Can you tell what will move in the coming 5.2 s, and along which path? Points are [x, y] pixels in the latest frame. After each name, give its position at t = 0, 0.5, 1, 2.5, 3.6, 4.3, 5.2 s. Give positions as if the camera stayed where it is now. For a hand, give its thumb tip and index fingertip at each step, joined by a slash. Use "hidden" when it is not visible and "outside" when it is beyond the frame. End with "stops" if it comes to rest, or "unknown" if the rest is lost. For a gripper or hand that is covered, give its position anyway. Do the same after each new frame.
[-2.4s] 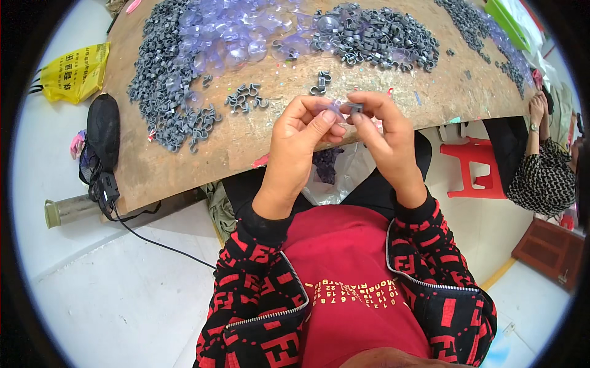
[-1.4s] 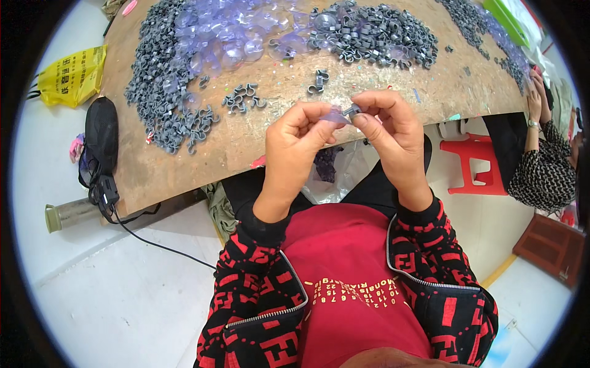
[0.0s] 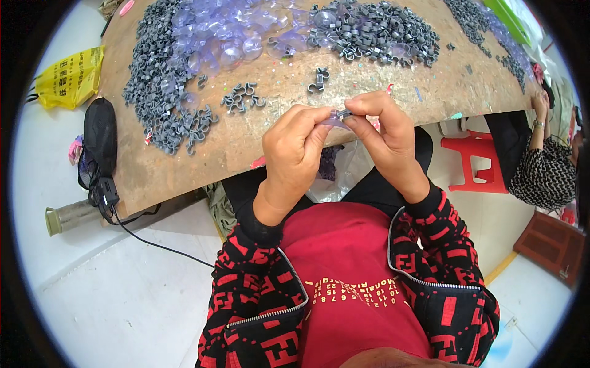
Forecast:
translucent purple suction cup: [336, 121] [337, 142] [323, 122] [331, 123] hidden hidden hidden
translucent purple suction cup: hidden hidden hidden hidden hidden [242, 81] [333, 98]
gray plastic clip: hidden hidden hidden hidden hidden [347, 82] [366, 100]
left hand: [327, 123]/[328, 113] [331, 143]/[336, 137] [317, 126]/[322, 110] [332, 127]/[326, 119] [280, 105]/[278, 88] [266, 78]/[257, 72] [313, 93]/[333, 89]
right hand: [349, 121]/[349, 107] [356, 141]/[350, 135] [337, 125]/[335, 111] [342, 125]/[337, 115] [342, 95]/[343, 91] [349, 85]/[342, 73] [368, 105]/[363, 90]

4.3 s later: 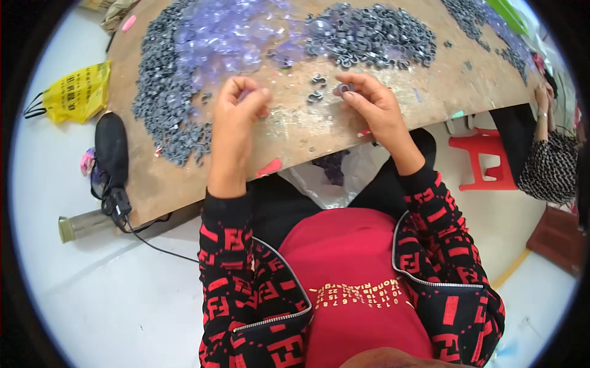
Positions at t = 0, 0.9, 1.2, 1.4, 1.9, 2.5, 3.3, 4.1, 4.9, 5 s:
translucent purple suction cup: [245, 94] [331, 106] [333, 113] [338, 119] [325, 122] [315, 126] [325, 122] [343, 133] stops
gray plastic clip: [346, 89] [364, 106] [358, 109] [359, 107] [350, 117] [365, 105] [354, 120] [350, 123] [351, 127] [349, 129]
left hand: [267, 90]/[258, 84] [311, 102]/[332, 97] [322, 109]/[327, 92] [326, 116]/[331, 102] [311, 109]/[314, 110] [329, 120]/[330, 106] [322, 125]/[322, 113] [339, 130]/[342, 125] [336, 135]/[336, 128] [334, 136]/[334, 127]
right hand: [347, 92]/[340, 80] [366, 110]/[361, 96] [360, 115]/[353, 105] [363, 111]/[356, 100] [355, 123]/[349, 108] [366, 116]/[363, 99] [357, 123]/[352, 106] [353, 116]/[350, 112] [352, 114]/[351, 117] [352, 117]/[350, 117]

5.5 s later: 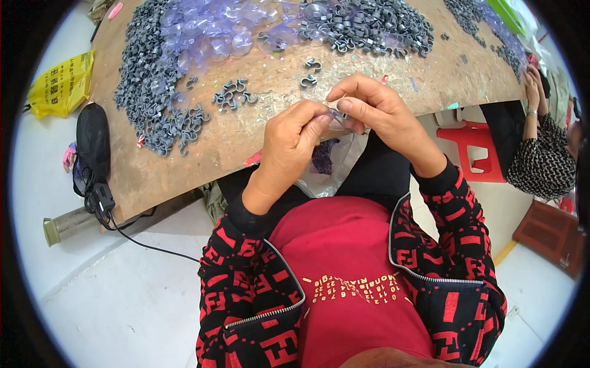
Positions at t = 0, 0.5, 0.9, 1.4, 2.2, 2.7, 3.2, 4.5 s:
translucent purple suction cup: [331, 117] [316, 100] [317, 101] [320, 107] [337, 123] [336, 139] [321, 126] [323, 118]
gray plastic clip: [341, 115] [340, 95] [332, 101] [349, 97] [349, 118] [342, 117] [334, 116] [333, 111]
left hand: [326, 121]/[328, 115] [314, 98]/[323, 102] [309, 100]/[318, 101] [313, 106]/[325, 102] [331, 124]/[334, 116] [330, 134]/[333, 135] [320, 123]/[324, 119] [315, 126]/[322, 110]
right hand: [342, 102]/[335, 103] [346, 91]/[339, 85] [342, 101]/[337, 93] [351, 106]/[339, 85] [355, 124]/[350, 109] [361, 133]/[348, 130] [346, 119]/[340, 110] [335, 117]/[332, 105]

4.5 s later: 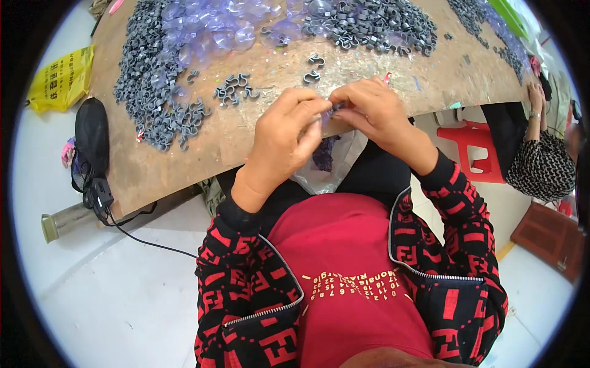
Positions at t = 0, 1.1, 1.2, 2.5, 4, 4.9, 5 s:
translucent purple suction cup: [326, 114] [325, 114] [325, 114] [329, 139] hidden hidden hidden
gray plastic clip: [336, 108] [335, 111] [336, 110] [342, 138] hidden hidden hidden
translucent purple suction cup: hidden hidden hidden hidden [262, 54] [323, 95] [322, 95]
gray plastic clip: [312, 76] [312, 76] [312, 76] [312, 76] [350, 65] [356, 83] [354, 83]
left hand: [318, 122]/[326, 106] [325, 119]/[321, 112] [326, 119]/[320, 113] [332, 146]/[330, 134] [273, 58]/[270, 41] [321, 96]/[324, 87] [321, 96]/[324, 88]
right hand: [338, 114]/[336, 101] [340, 116]/[340, 106] [340, 116]/[339, 105] [343, 100]/[334, 88] [357, 64]/[353, 53] [359, 91]/[352, 73] [359, 89]/[353, 71]

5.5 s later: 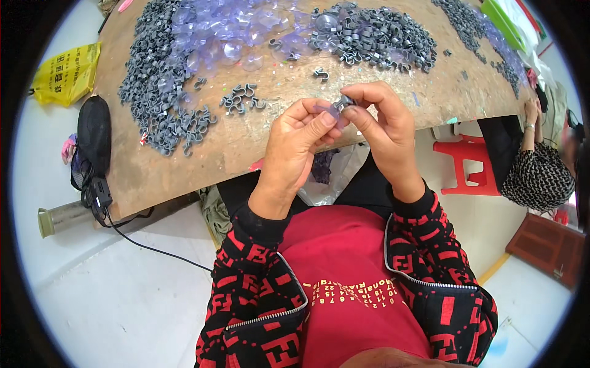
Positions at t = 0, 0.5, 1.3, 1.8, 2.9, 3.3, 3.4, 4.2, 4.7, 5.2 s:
translucent purple suction cup: [330, 112] [334, 117] [334, 122] [337, 135] [316, 126] [319, 128] [320, 126] [324, 132] [326, 136] hidden
gray plastic clip: [344, 102] [344, 107] [341, 112] hidden [328, 122] [329, 123] [331, 121] [333, 130] [333, 135] hidden
left hand: [327, 113]/[329, 107] [331, 118]/[336, 113] [328, 126]/[328, 121] [333, 133]/[339, 129] [316, 129]/[313, 121] [318, 129]/[315, 124] [319, 130]/[316, 124] [317, 129]/[322, 126] [321, 143]/[324, 131] [325, 158]/[326, 142]
right hand: [348, 112]/[346, 92] [347, 116]/[347, 97] [348, 120]/[346, 106] [355, 131]/[347, 125] [332, 128]/[336, 118] [333, 128]/[337, 119] [332, 130]/[336, 119] [331, 126]/[336, 118] [335, 120]/[333, 105] [329, 81]/[324, 73]

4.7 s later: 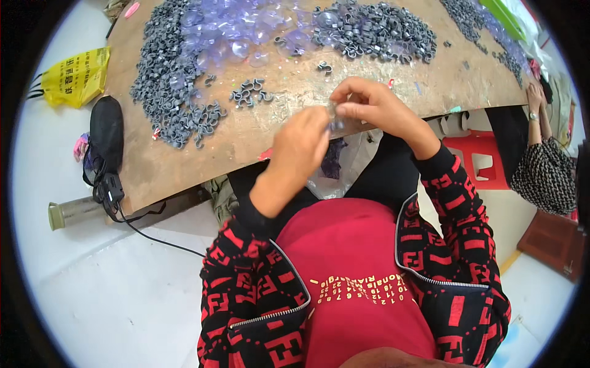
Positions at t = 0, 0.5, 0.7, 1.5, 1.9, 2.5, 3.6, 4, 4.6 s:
translucent purple suction cup: [257, 59] [257, 59] [268, 64] [327, 95] [335, 98] [337, 103] [342, 115] [349, 121] [340, 112]
gray plastic clip: [324, 68] [331, 70] [335, 74] [354, 94] [350, 101] [358, 86] [356, 105] [352, 113] [353, 107]
left hand: [327, 133]/[330, 121] [332, 148]/[332, 132] [271, 64]/[267, 53] [320, 95]/[327, 86] [317, 94]/[332, 82] [329, 106]/[326, 97] [338, 118]/[341, 107] [336, 118]/[337, 112] [329, 111]/[336, 105]
right hand: [339, 111]/[338, 97] [333, 75]/[328, 68] [342, 74]/[337, 68] [360, 98]/[352, 82] [352, 107]/[345, 92] [363, 93]/[356, 73] [360, 113]/[355, 96] [361, 118]/[354, 103] [358, 114]/[350, 97]

